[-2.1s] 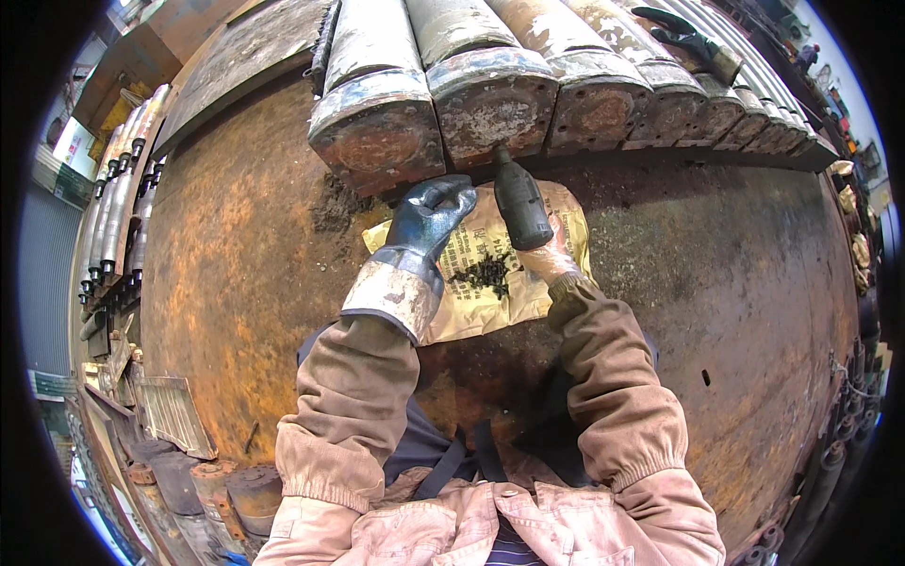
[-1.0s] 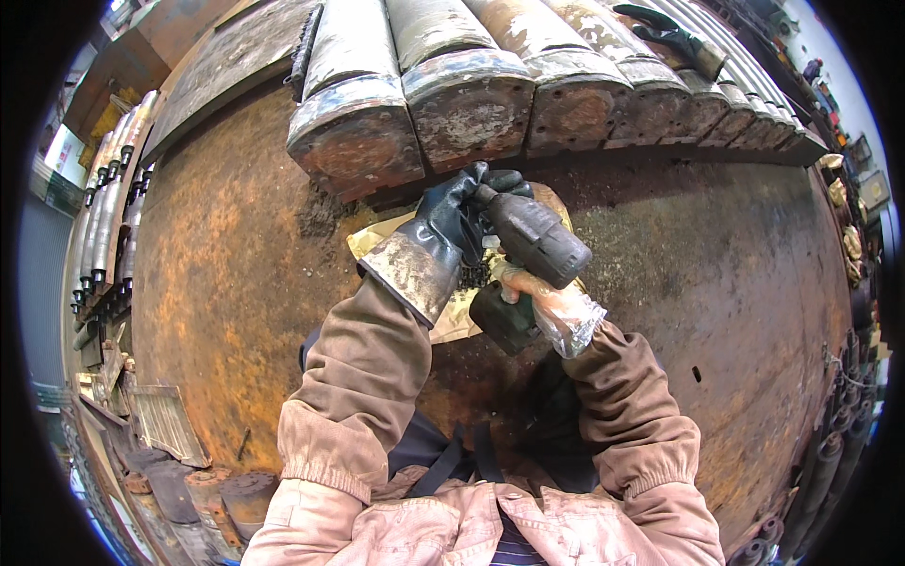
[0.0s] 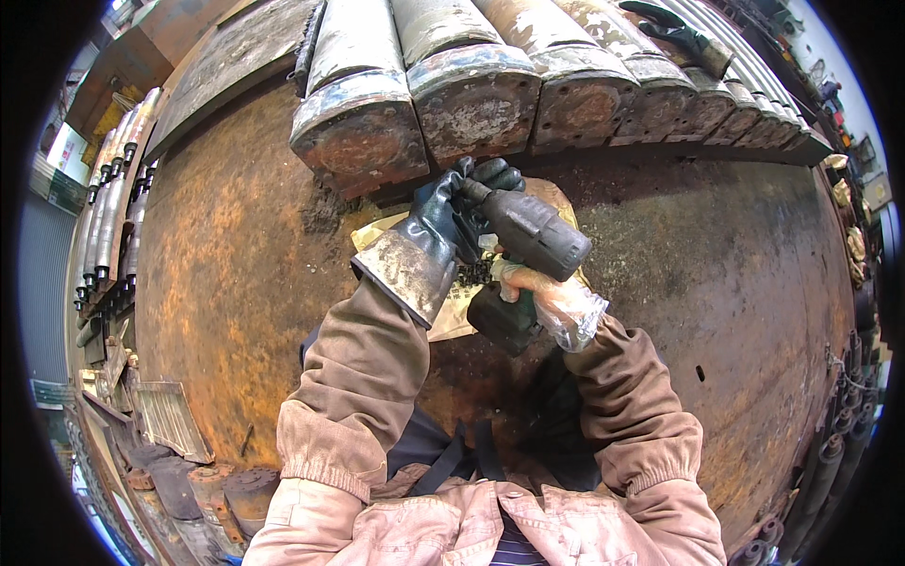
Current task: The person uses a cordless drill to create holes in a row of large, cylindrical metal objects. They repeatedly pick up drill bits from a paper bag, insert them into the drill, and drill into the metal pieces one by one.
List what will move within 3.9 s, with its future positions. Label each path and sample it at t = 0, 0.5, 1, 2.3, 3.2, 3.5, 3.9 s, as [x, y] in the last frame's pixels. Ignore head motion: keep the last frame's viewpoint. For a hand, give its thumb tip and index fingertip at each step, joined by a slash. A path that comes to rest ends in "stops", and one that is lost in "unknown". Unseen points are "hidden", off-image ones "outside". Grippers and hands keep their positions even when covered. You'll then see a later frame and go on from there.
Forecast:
dark gray cordless impact drill: [530, 239] [523, 217] [487, 199] [465, 203] [517, 248] [519, 245] [517, 210]
left hand: [458, 162]/[495, 165] [458, 191]/[451, 185] [416, 176]/[420, 173] [404, 175]/[408, 167] [450, 161]/[473, 167] [443, 165]/[482, 169] [455, 191]/[453, 184]
right hand: [504, 275]/[498, 248] [493, 244]/[495, 226] [463, 236]/[467, 240] [439, 168]/[432, 152] [493, 284]/[488, 256] [493, 283]/[489, 255] [481, 243]/[480, 210]

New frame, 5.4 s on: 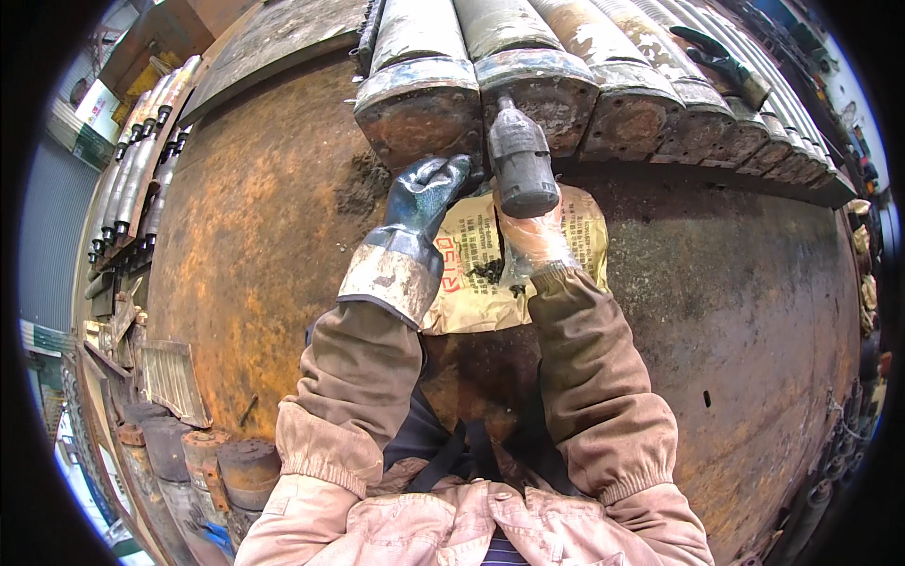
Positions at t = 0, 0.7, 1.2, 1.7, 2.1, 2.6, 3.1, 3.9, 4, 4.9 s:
dark gray cordless impact drill: [522, 168] [536, 180] [561, 208] [528, 183] [546, 177] [549, 226] [568, 240] [527, 184] [516, 174] [488, 167]
left hand: [462, 161]/[467, 157] [475, 145]/[485, 148] [480, 130]/[512, 144] [455, 130]/[483, 143] [455, 132]/[478, 144] [484, 131]/[527, 145] [499, 150]/[523, 151] [466, 184]/[460, 173] [454, 179]/[454, 169] [415, 160]/[418, 155]
right hand: [493, 188]/[505, 175] [511, 204]/[517, 197] [522, 230]/[529, 205] [503, 187]/[511, 166] [512, 200]/[515, 187] [518, 252]/[519, 225] [536, 272]/[535, 249] [494, 213]/[492, 189] [483, 199]/[478, 176] [462, 191]/[476, 173]

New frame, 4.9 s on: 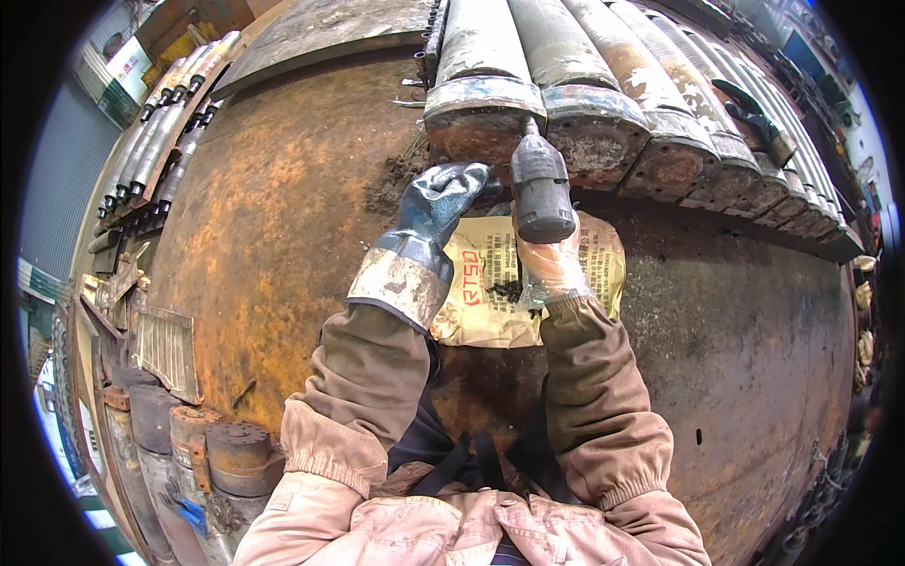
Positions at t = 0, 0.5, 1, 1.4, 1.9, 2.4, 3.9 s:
dark gray cordless impact drill: [542, 191] [548, 196] [571, 226] [555, 207] [564, 198] [583, 212] [588, 261]
left hand: [479, 173]/[480, 168] [497, 166]/[501, 164] [518, 153]/[535, 165] [494, 148]/[515, 165] [490, 148]/[507, 158] [506, 143]/[533, 161] [534, 168]/[549, 169]
right hand: [515, 210]/[529, 195] [526, 218]/[539, 202] [537, 246]/[541, 241] [519, 227]/[524, 222] [528, 214]/[531, 201] [549, 234]/[549, 210] [558, 289]/[560, 280]

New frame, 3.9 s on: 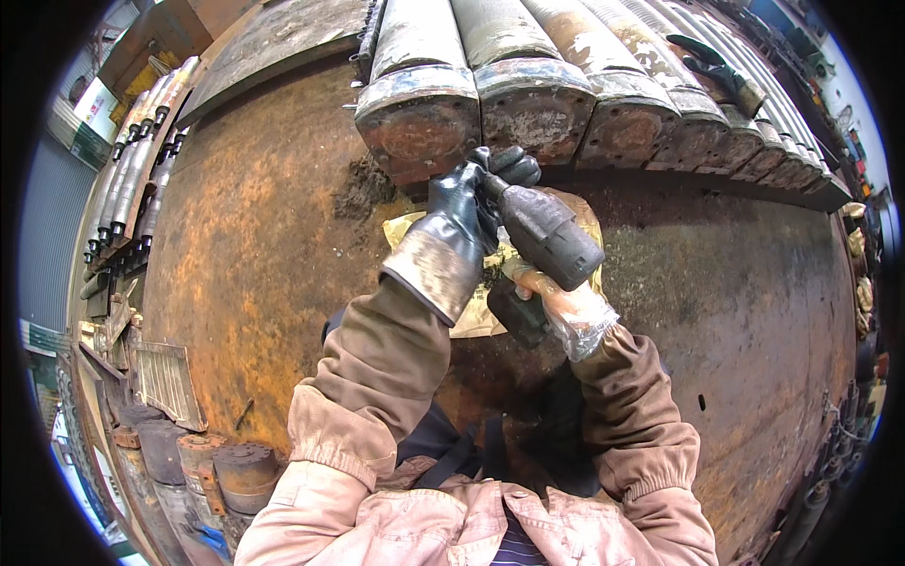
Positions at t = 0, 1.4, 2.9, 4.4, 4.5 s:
dark gray cordless impact drill: [542, 241] [516, 206] stops
left hand: [473, 153]/[488, 152] [465, 178]/[463, 172] [451, 169]/[447, 163] [454, 158]/[459, 162] [456, 160]/[462, 164]
right hand: [513, 274]/[514, 265] [490, 229]/[493, 237] [488, 210]/[494, 193] [480, 236]/[481, 234] [480, 236]/[481, 235]

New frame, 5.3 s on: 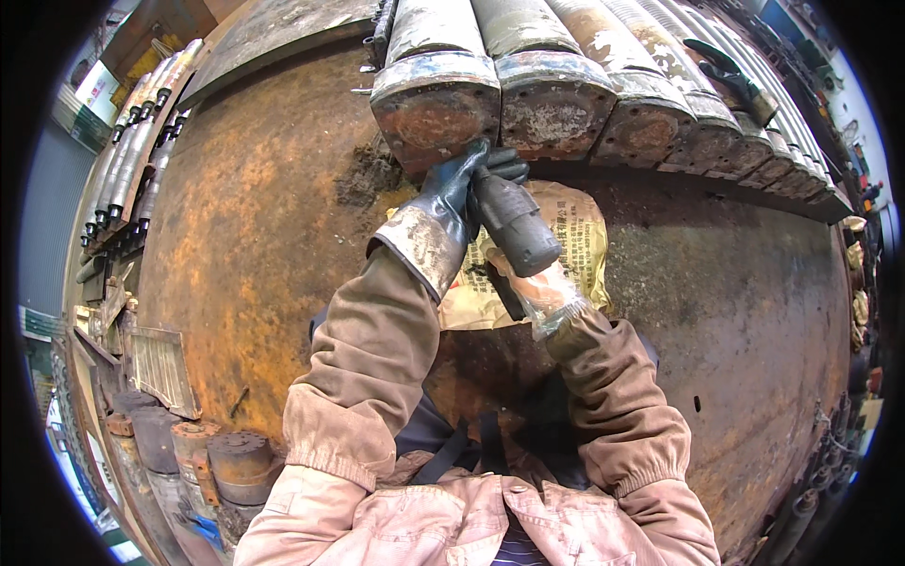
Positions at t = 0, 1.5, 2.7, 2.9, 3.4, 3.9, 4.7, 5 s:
dark gray cordless impact drill: [513, 228] [557, 247] [471, 207] [465, 210] [471, 205] [470, 213] [475, 210] [481, 214]
left hand: [480, 139]/[506, 154] [488, 159]/[500, 157] [409, 192]/[403, 179] [391, 196]/[386, 183] [400, 195]/[398, 181] [405, 188]/[402, 178] [421, 173]/[421, 178] [440, 163]/[447, 169]
right hand: [491, 214]/[496, 198] [530, 275]/[529, 261] [453, 230]/[458, 227] [448, 233]/[455, 227] [454, 226]/[465, 215] [448, 228]/[444, 231] [456, 210]/[460, 190] [453, 179]/[451, 157]

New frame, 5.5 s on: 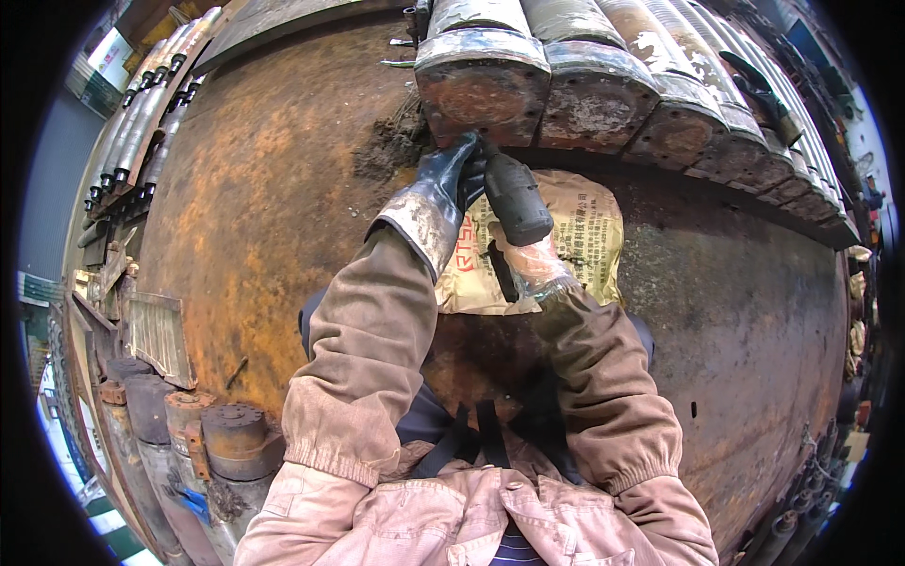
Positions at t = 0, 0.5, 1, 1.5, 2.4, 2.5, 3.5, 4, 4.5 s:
dark gray cordless impact drill: [515, 201] [543, 226] [584, 247] [604, 246] [480, 185] [477, 185] [454, 177] [447, 176] [460, 189]
left hand: [475, 133]/[480, 144] [506, 134]/[534, 156] [545, 145]/[565, 156] [545, 154]/[545, 158] [356, 121]/[377, 120] [351, 119]/[372, 118] [338, 123]/[365, 120] [374, 127]/[386, 131] [395, 127]/[405, 133]
right hand: [486, 168]/[483, 136] [515, 258]/[523, 205] [553, 270]/[565, 220] [571, 262]/[571, 259] [442, 206]/[447, 195] [439, 202]/[443, 201] [436, 197]/[444, 178] [437, 204]/[461, 174] [457, 215]/[473, 188]

